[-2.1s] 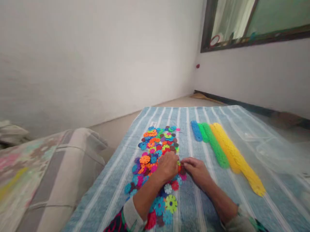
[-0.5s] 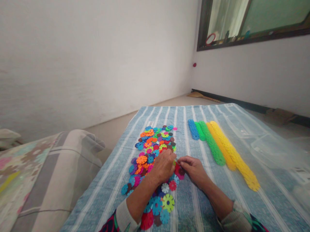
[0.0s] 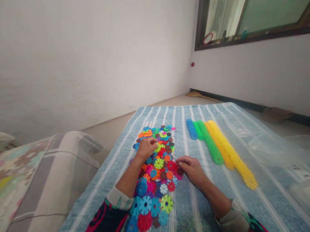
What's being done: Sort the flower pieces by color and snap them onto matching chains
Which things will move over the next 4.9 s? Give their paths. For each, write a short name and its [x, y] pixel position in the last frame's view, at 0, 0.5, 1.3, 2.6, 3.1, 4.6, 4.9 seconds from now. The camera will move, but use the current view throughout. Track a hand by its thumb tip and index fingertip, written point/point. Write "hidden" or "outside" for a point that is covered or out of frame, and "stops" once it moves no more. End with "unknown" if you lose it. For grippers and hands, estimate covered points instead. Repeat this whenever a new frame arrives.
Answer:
lime green flower piece: [159, 148] [161, 147] [162, 148] [181, 135] [181, 134] [182, 122] [182, 123]
left hand: [157, 146]/[158, 144] [159, 148]/[158, 150] [159, 149]/[159, 149] [180, 134]/[180, 133] [180, 139]/[179, 136] [179, 127]/[183, 122] [180, 127]/[182, 124]
right hand: [179, 164]/[176, 165] [178, 164]/[176, 165] [178, 164]/[176, 164] [178, 162]/[175, 164] [178, 158]/[176, 159] [177, 156]/[176, 159] [177, 156]/[176, 159]

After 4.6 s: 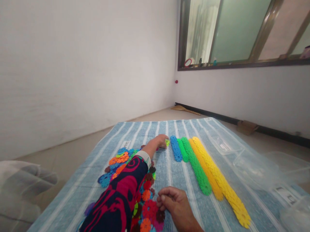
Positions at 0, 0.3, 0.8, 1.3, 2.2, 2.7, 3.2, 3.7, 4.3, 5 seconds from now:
lime green flower piece: [143, 159] [143, 159] [143, 159] [143, 159] [143, 159] [142, 162] [140, 164] [140, 158] [154, 148] [167, 140]
left hand: [164, 148]/[169, 141] [165, 148]/[168, 143] [165, 148]/[168, 142] [165, 142]/[165, 140] [151, 150]/[152, 150] [147, 160]/[139, 162] [142, 166]/[138, 163] [141, 160]/[137, 157] [165, 141]/[165, 138] [166, 142]/[166, 139]

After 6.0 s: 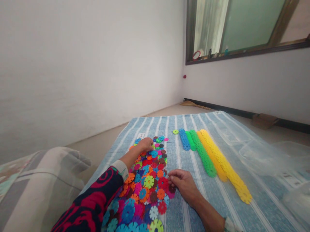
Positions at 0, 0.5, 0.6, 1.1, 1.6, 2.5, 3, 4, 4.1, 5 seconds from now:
lime green flower piece: [153, 147] [153, 147] [153, 147] [152, 145] [172, 132] [175, 131] stops

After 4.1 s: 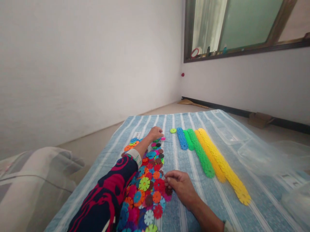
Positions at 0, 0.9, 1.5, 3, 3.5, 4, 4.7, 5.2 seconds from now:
lime green flower piece: [144, 184] [144, 184] [147, 188] [173, 131] stops
left hand: [163, 136]/[162, 136] [143, 161]/[143, 161] [142, 188]/[143, 185] [170, 131]/[170, 129] [172, 134]/[171, 131] [171, 135]/[172, 133] [157, 151]/[158, 152] unknown

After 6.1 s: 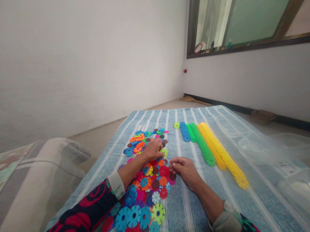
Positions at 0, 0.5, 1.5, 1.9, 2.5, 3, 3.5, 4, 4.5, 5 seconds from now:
lime green flower piece: [164, 153] [173, 130] [176, 124] stops
left hand: [163, 154]/[161, 153] [171, 130]/[171, 131] [175, 129]/[173, 125] [174, 129]/[173, 124] [149, 133]/[151, 134] [135, 136]/[136, 135] [135, 139]/[138, 135] [138, 137]/[139, 138] [140, 138]/[141, 136] [139, 137]/[141, 136]

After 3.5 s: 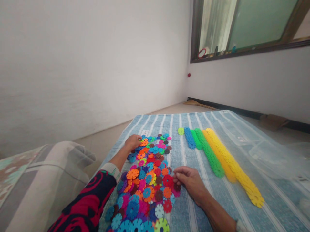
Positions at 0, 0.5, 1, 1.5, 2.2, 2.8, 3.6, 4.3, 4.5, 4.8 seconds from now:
lime green flower piece: [144, 142] [145, 141] [146, 140] [146, 139] [147, 139] [147, 139] [167, 133] [180, 131] stops
left hand: [139, 144]/[142, 140] [142, 142]/[143, 143] [145, 142]/[145, 141] [144, 141]/[145, 141] [144, 140]/[145, 140] [145, 138]/[144, 140] [164, 132]/[165, 134] [178, 132]/[179, 132] [177, 133]/[179, 132] [175, 135]/[176, 134]

